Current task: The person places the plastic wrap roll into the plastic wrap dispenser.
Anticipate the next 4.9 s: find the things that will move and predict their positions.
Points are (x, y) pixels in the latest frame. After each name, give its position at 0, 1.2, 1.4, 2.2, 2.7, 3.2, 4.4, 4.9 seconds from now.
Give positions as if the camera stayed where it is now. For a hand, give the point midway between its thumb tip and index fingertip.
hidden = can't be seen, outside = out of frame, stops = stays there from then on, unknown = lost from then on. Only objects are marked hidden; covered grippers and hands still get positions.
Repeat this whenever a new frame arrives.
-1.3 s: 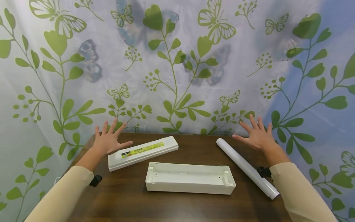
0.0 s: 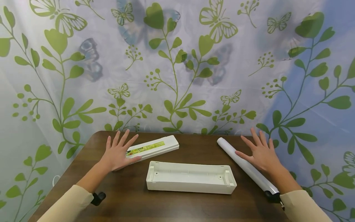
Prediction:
left hand: (140, 147) (157, 163) (157, 165) (159, 169) (157, 170) stops
right hand: (243, 145) (248, 165) (249, 168) (256, 174) stops

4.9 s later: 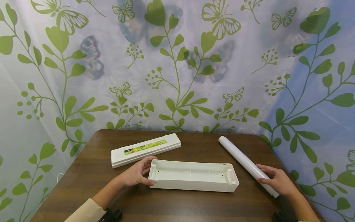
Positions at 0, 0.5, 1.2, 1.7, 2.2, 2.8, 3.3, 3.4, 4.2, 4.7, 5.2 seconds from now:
white plastic wrap roll: (248, 166) (245, 165) (242, 161) (239, 157) (233, 156) (221, 158) (212, 162) (210, 163) (199, 166) (194, 169) (192, 171)
right hand: (260, 173) (257, 172) (254, 169) (253, 166) (248, 165) (237, 167) (230, 169) (228, 170) (220, 171) (217, 172) (214, 174)

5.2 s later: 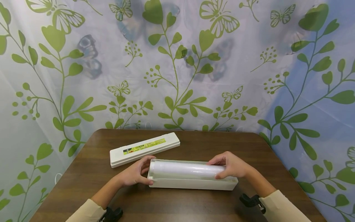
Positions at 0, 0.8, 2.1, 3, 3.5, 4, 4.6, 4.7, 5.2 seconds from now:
right hand: (214, 172) (212, 174) (213, 174) (213, 174) (213, 173) (217, 171) (228, 165) (230, 164) (237, 163)

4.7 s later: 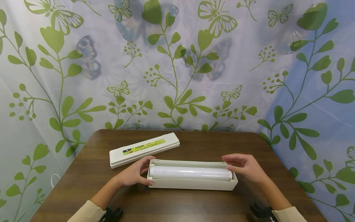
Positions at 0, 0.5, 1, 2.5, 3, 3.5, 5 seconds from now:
left hand: (157, 171) (157, 171) (156, 171) (148, 168) (138, 162) (129, 157) (118, 159)
right hand: (229, 163) (236, 162) (236, 169) (232, 172) stops

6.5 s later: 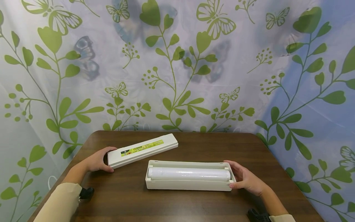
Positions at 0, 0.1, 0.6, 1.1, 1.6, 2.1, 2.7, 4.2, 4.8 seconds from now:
white dispenser lid with yellow-green label: (143, 150) (143, 150) (142, 150) (143, 150) (143, 150) (143, 149) (144, 149) (147, 144) (153, 143)
left hand: (118, 160) (118, 160) (118, 160) (118, 160) (118, 160) (118, 160) (120, 160) (121, 156) (125, 154)

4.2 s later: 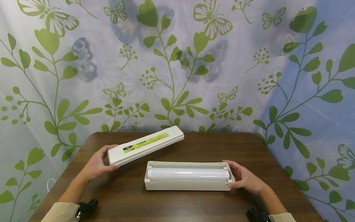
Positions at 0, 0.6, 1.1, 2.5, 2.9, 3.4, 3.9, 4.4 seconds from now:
white dispenser lid with yellow-green label: (146, 145) (151, 144) (155, 143) (167, 145) (170, 147) (173, 150) (175, 151) (179, 151)
left hand: (120, 157) (123, 155) (125, 155) (134, 157) (137, 159) (140, 159) (142, 157) (145, 156)
right hand: (229, 174) (229, 173) (227, 167) (212, 140) (209, 139) (210, 143) (211, 146) (216, 149)

